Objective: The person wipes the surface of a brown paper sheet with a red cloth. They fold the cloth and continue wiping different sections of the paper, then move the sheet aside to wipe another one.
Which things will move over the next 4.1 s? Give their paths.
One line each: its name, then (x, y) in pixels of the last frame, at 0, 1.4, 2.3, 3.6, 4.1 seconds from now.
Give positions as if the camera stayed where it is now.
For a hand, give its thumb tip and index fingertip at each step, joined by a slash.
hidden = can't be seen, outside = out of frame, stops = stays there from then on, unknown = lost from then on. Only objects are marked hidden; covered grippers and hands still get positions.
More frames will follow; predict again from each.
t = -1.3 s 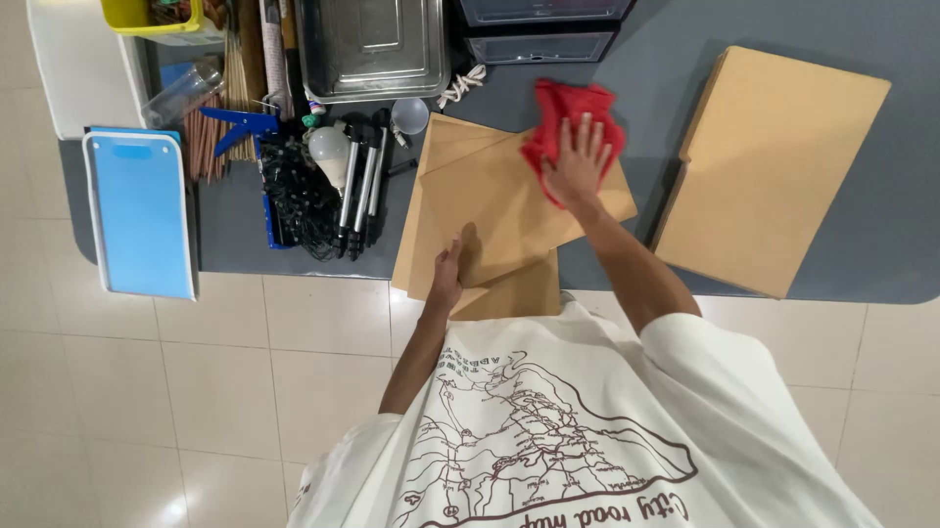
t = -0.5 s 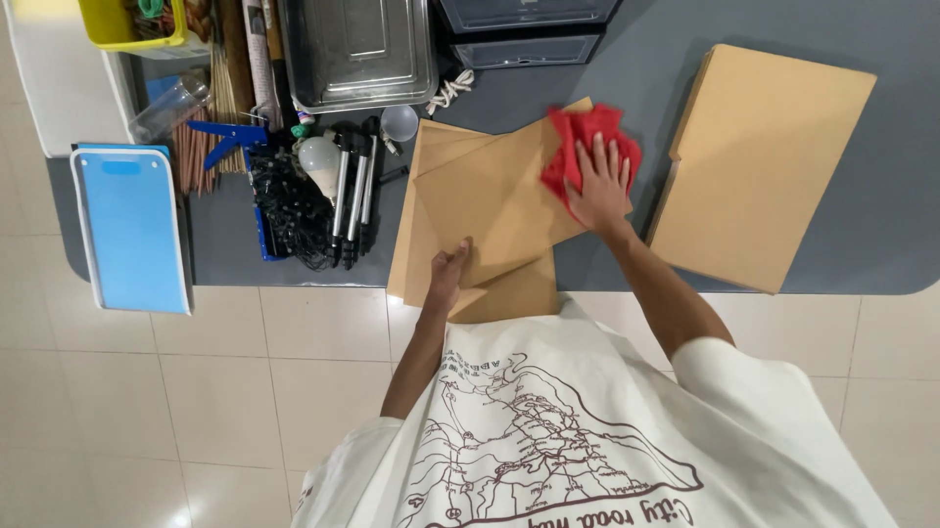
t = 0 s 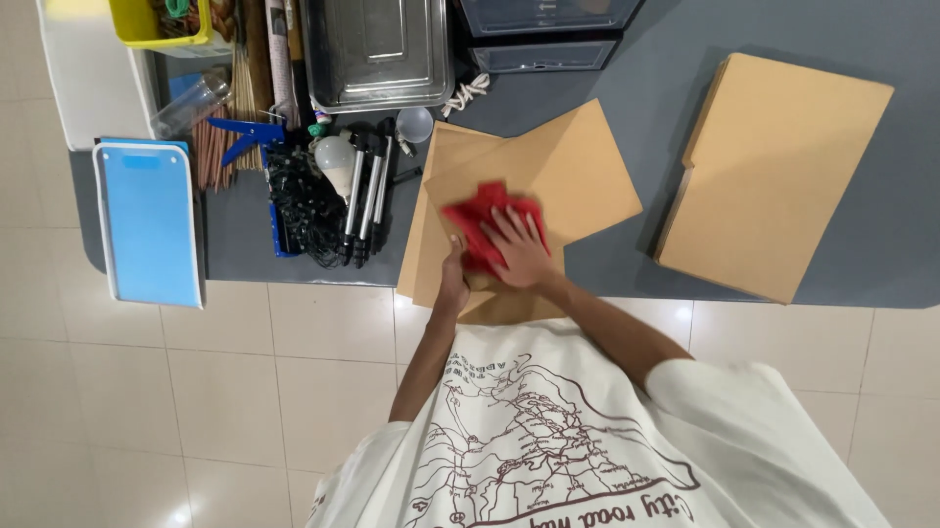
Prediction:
red cloth: (495, 227) (567, 256) (592, 240) stops
plain brown paper folder: (536, 194) (451, 195) (900, 168) (899, 150) (894, 145)
left hand: (452, 235)/(477, 230) (394, 233)/(400, 233) (540, 210)/(545, 206) (535, 226)/(537, 221) (540, 230)/(539, 225)
right hand: (493, 265)/(484, 224) (551, 274)/(567, 223) (801, 240)/(809, 229) (750, 232)/(732, 253) (752, 230)/(733, 247)

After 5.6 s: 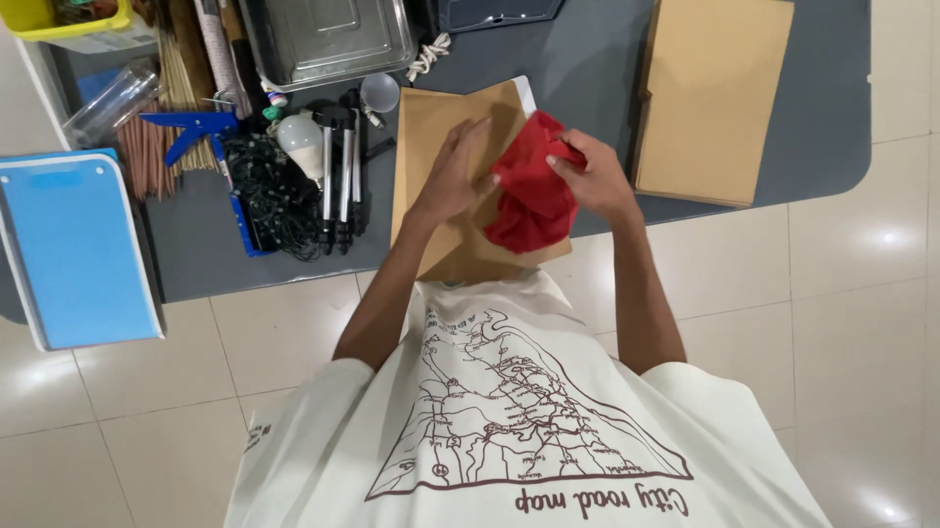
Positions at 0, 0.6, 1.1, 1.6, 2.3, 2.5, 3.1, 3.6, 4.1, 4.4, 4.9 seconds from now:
red cloth: (536, 183) (545, 176) (537, 182) (555, 162) (547, 109) (534, 137) (550, 228) (496, 193) (522, 154) (517, 146) (500, 185)
left hand: (495, 177)/(483, 117) (529, 110)/(511, 110) (539, 126)/(550, 112) (468, 153)/(466, 135) (434, 145)/(425, 131) (427, 195)/(427, 186) (350, 143)/(336, 135) (547, 124)/(546, 92) (537, 85)/(531, 72) (488, 75)/(474, 61) (449, 112)/(433, 112)
right hand: (551, 157)/(556, 144) (557, 144)/(569, 92) (606, 177)/(578, 111) (632, 69)/(630, 79) (688, 146)/(690, 133) (640, 207)/(636, 198) (762, 241)/(761, 234) (554, 116)/(559, 89) (548, 155)/(620, 61) (571, 163)/(583, 146) (613, 146)/(618, 133)

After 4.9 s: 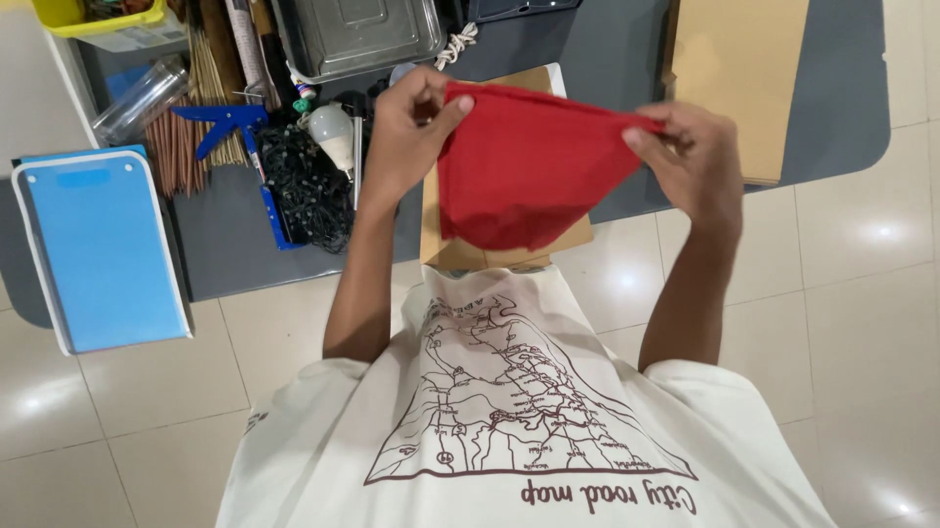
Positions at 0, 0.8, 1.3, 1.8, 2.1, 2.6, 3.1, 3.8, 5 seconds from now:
red cloth: (529, 164) (515, 171) (515, 184) (504, 186) (505, 195) (501, 197) (511, 186) (515, 178) (512, 178)
left hand: (467, 102)/(451, 103) (464, 153)/(461, 144) (470, 214)/(469, 203) (540, 230)/(539, 185) (529, 195)/(527, 186) (514, 167)/(516, 156) (510, 141)/(512, 132) (497, 126)/(504, 112) (541, 199)/(545, 187)
right hand: (630, 132)/(634, 119) (576, 165)/(573, 155) (568, 211)/(568, 203) (552, 224)/(550, 217) (577, 193)/(567, 178) (543, 185)/(530, 168) (552, 189)/(534, 157) (535, 160)/(539, 153) (571, 159)/(566, 145)

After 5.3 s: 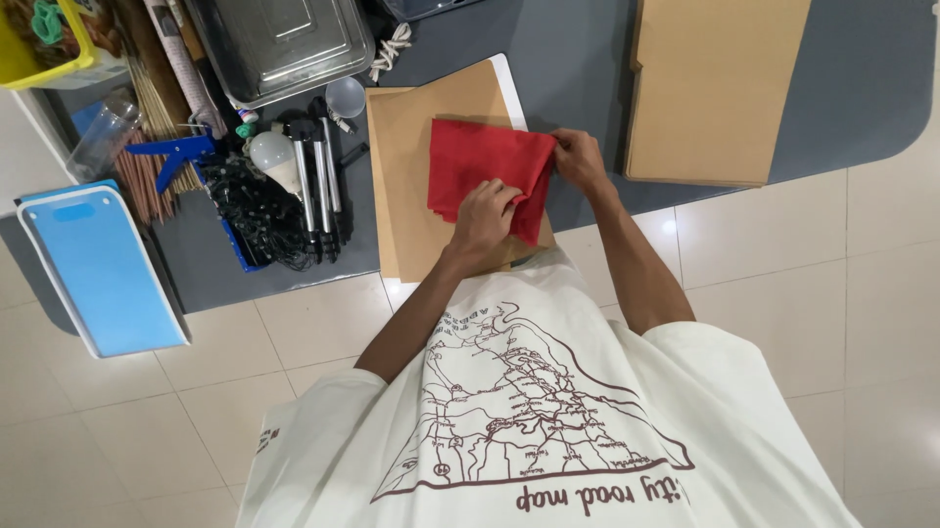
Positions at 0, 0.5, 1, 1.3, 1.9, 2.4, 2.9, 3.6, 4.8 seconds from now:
red cloth: (489, 176) (481, 180) (471, 181) (474, 191) (483, 197) (473, 116) (475, 199) (498, 192) (506, 180)
left hand: (515, 204)/(519, 193) (522, 222)/(513, 188) (456, 171)/(442, 134) (466, 160)/(458, 127) (497, 163)/(503, 156) (416, 124)/(415, 104) (428, 246)/(436, 227) (446, 228)/(467, 200) (476, 176)/(446, 156)
right hand: (555, 142)/(548, 137) (557, 151)/(562, 120) (483, 206)/(484, 171) (520, 180)/(542, 146) (504, 196)/(528, 153) (526, 136)/(524, 113) (511, 248)/(503, 221) (508, 247)/(496, 230) (502, 231)/(503, 191)

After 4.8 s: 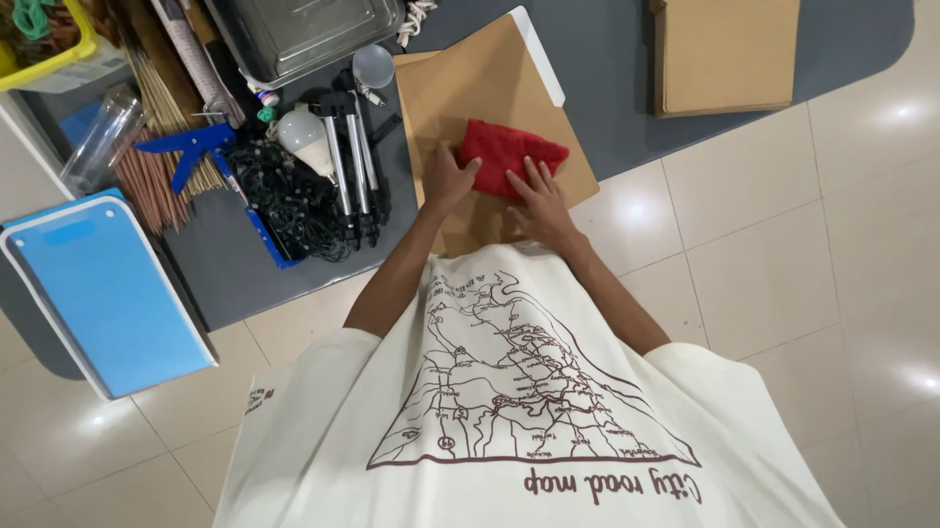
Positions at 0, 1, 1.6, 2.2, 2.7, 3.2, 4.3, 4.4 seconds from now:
red cloth: (510, 160) (527, 137) (527, 162) (525, 172) (526, 176) (507, 191) stops
left hand: (478, 160)/(446, 142) (499, 135)/(486, 100) (504, 190)/(497, 181) (505, 170)/(492, 165) (504, 198)/(499, 184) (453, 221)/(452, 197) (467, 218)/(459, 217) (467, 218)/(458, 218)
right hand: (510, 212)/(508, 171) (535, 130)/(533, 123) (544, 198)/(544, 184) (537, 178)/(554, 181) (521, 152)/(526, 130) (515, 145)/(525, 139) (510, 169)/(509, 158) (504, 179)/(501, 170)

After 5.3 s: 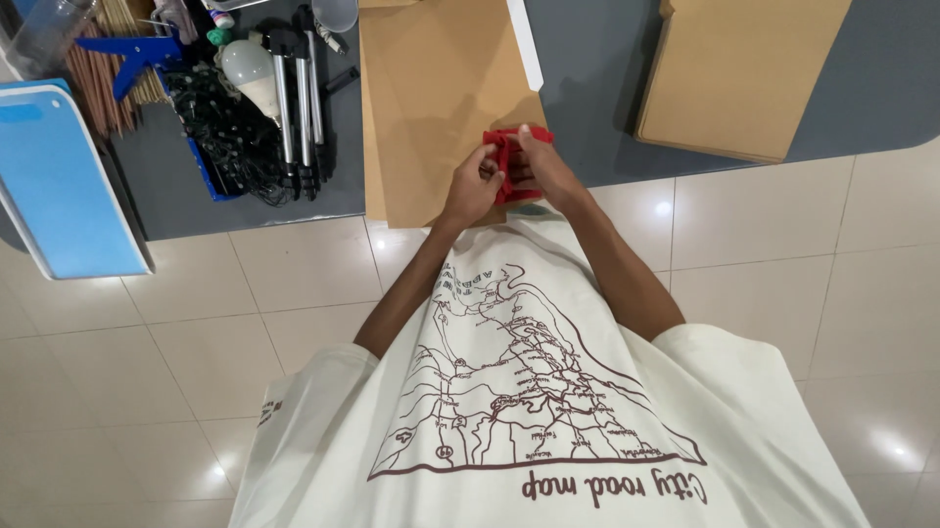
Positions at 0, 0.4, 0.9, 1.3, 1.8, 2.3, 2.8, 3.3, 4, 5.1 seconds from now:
red cloth: (517, 163) (522, 164) (520, 161) (518, 167) (502, 155) (494, 94) (486, 154) (444, 175) (489, 172) (481, 166)
brown paper folder with white tab: (455, 88) (455, 88) (455, 88) (455, 88) (455, 88) (410, 80) (395, 122) (404, 107) (393, 111) (418, 132)
left hand: (502, 172)/(496, 147) (509, 167)/(501, 141) (532, 169)/(531, 145) (504, 145)/(487, 133) (496, 136)/(488, 130) (437, 199)/(414, 156) (452, 207)/(415, 151) (397, 181)/(410, 131) (437, 183)/(414, 117) (426, 189)/(440, 121)
right hand: (525, 124)/(498, 139) (538, 156)/(527, 162) (532, 151)/(528, 154) (534, 154)/(539, 150) (510, 157)/(525, 115) (462, 117)/(460, 83) (465, 167)/(461, 133) (430, 194)/(422, 157) (483, 182)/(474, 148) (459, 179)/(471, 141)

